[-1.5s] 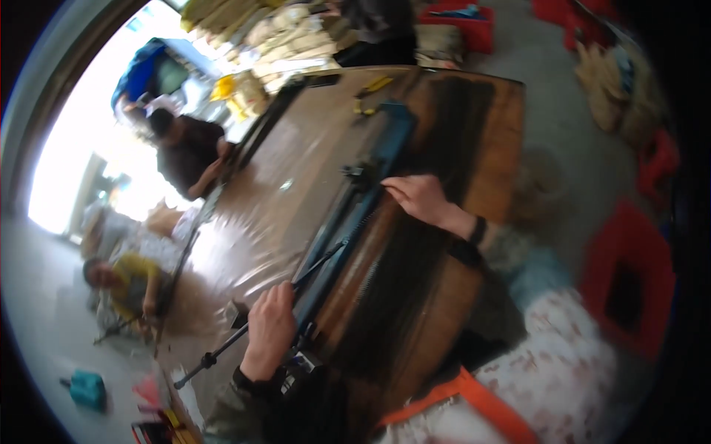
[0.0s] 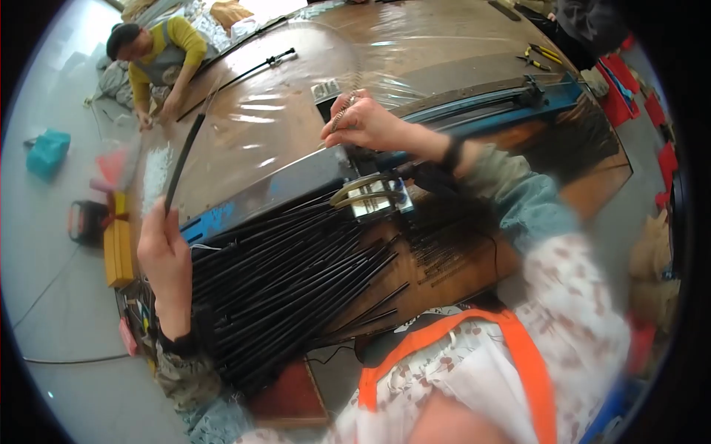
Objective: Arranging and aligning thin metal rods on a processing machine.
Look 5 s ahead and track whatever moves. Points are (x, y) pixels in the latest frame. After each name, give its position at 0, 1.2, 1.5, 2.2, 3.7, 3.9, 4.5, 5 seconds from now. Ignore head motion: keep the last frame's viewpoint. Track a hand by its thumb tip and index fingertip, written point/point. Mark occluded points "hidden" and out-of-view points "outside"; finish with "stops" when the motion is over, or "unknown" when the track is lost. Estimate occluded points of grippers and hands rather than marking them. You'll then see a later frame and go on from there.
black umbrella shaft: (164, 222) (231, 200) (256, 209) (250, 191) (238, 147) stops
black umbrella shaft: hidden hidden hidden hidden (259, 274) (263, 270) (317, 247) (405, 100)
long thin coil spring: (294, 28) (406, 120) (429, 124) hidden hidden hidden hidden hidden
long thin coil spring: hidden hidden hidden hidden hidden hidden (526, 176) (553, 136)
left hand: (171, 212)/(163, 198) (317, 156)/(310, 160) (313, 172)/(305, 176) (319, 157)/(310, 163) (361, 246)/(348, 246) (388, 239)/(374, 238) (412, 227)/(405, 220) (431, 118)/(463, 99)
right hand: (326, 143)/(325, 137) (501, 90)/(502, 87) (490, 103)/(486, 100) (429, 182)/(424, 171) (421, 217)/(410, 210) (435, 217)/(426, 208) (448, 225)/(445, 200) (521, 127)/(528, 107)

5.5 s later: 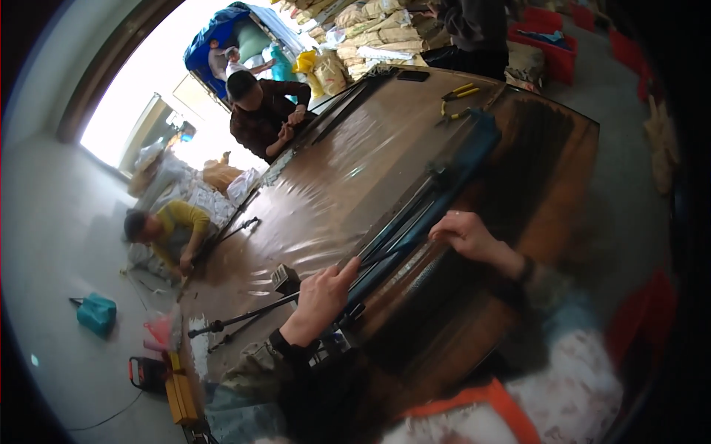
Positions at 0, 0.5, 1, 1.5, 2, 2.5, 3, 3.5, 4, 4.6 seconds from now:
black umbrella shaft: (291, 299) (253, 339) (258, 347) (204, 359) (216, 371) (217, 372) (218, 373) (229, 363) (236, 366) (253, 350)
long thin coil spring: (467, 216) (419, 239) (385, 279) (245, 243) (233, 270) (236, 264) (239, 272) (350, 262) (354, 263) hidden
left hand: (350, 276)/(354, 258) (303, 313)/(307, 294) (303, 329)/(315, 308) (209, 351)/(203, 343) (220, 371)/(215, 363) (221, 372)/(215, 365) (223, 373)/(217, 366) (288, 318)/(282, 322) (294, 320)/(292, 323) (290, 322)/(286, 327)
right hand: (434, 239)/(428, 228) (385, 253)/(383, 245) (364, 294)/(350, 283) (291, 300)/(292, 298) (280, 300)/(285, 297) (300, 323)/(306, 318) (296, 312)/(300, 306) (422, 178)/(422, 177) (424, 183)/(422, 179) (387, 299)/(375, 288)

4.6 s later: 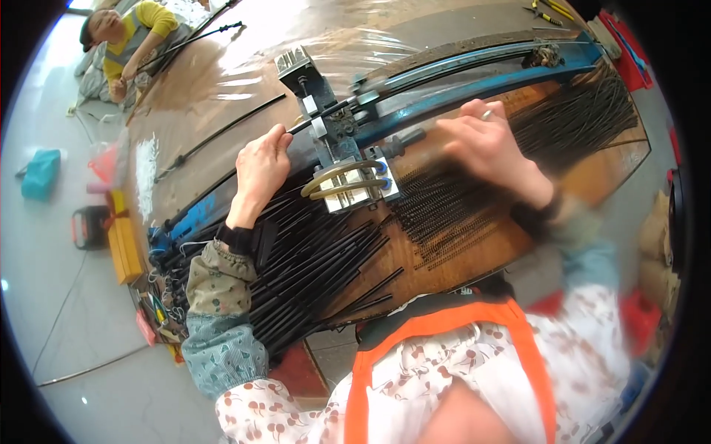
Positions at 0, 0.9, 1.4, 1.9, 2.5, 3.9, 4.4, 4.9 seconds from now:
black umbrella shaft: (233, 172) (166, 78) stops
black umbrella shaft: hidden hidden (267, 275) (271, 281) (289, 294) (303, 74) (192, 185) (183, 198)
long thin coil spring: hidden hidden hidden hidden (503, 145) (512, 70) (469, 94) (466, 98)
left hand: (288, 135)/(280, 142) (324, 234)/(311, 230) (347, 224)/(336, 213) (353, 224)/(344, 222) (350, 252)/(349, 232) (340, 82)/(367, 47) (254, 147)/(272, 112) (264, 159)/(287, 125)
right hand: (452, 142)/(444, 121) (443, 233)/(427, 226) (421, 201)/(419, 196) (414, 196)/(414, 194) (403, 207)/(400, 200) (474, 115)/(496, 62) (447, 111)/(441, 101) (447, 117)/(441, 100)

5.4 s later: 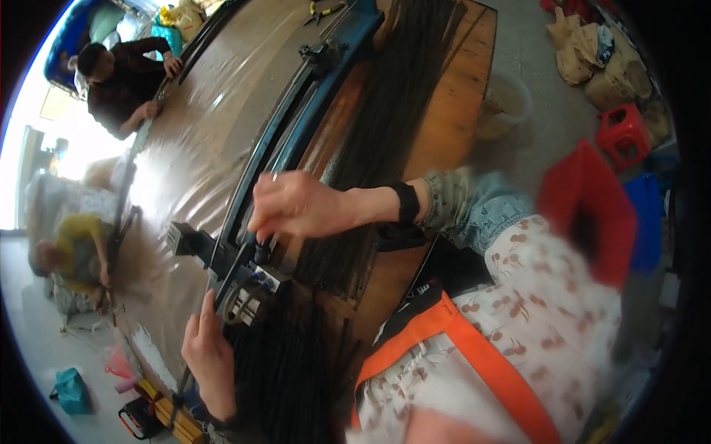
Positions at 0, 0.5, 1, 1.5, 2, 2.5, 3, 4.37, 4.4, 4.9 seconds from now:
black umbrella shaft: (206, 327) (158, 367) (170, 414) (168, 398) (174, 366) (176, 366) (182, 344) hidden hidden (147, 312)
long thin coil spring: (272, 189) (188, 163) (104, 263) (131, 261) (241, 186) (241, 187) hidden hidden hidden hidden
left hand: (211, 320)/(209, 292) (159, 362)/(153, 353) (175, 403)/(169, 400) (178, 383)/(170, 380) (205, 285)/(204, 291) (207, 281)/(207, 283) (211, 289)/(212, 297) (274, 361)/(272, 366) (272, 358)/(270, 362) (309, 314)/(304, 323)
right hand: (259, 238)/(250, 225) (272, 173)/(255, 170) (194, 281)/(193, 272) (200, 238)/(201, 234) (301, 78)/(299, 76) (298, 77)/(294, 76) (295, 205)/(282, 195) (323, 270)/(320, 266) (322, 268)/(319, 263) (321, 287)/(321, 279)

